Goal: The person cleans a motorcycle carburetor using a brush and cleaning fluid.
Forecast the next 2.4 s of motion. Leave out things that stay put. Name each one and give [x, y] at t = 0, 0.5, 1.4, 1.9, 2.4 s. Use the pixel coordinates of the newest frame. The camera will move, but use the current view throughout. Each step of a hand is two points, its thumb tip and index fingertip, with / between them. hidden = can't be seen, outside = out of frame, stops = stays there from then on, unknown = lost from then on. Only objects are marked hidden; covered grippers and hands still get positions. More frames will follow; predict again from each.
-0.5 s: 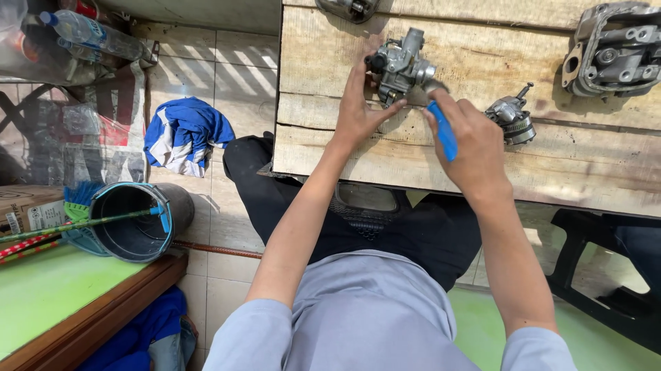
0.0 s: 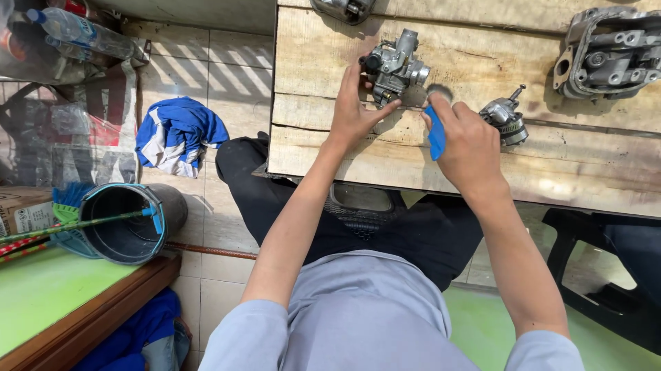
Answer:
silver carburetor with black cap: [393, 69] [399, 69] [412, 66] [414, 67] [418, 70]
blue-handled brush: [436, 124] [429, 124] [517, 123] [516, 99] [516, 82]
left hand: [400, 103]/[369, 53] [402, 103]/[373, 51] [386, 94]/[389, 50] [403, 98]/[391, 56] [400, 100]/[399, 59]
right hand: [423, 120]/[432, 98] [421, 119]/[427, 97] [481, 107]/[487, 100] [513, 69]/[489, 76] [494, 54]/[479, 72]

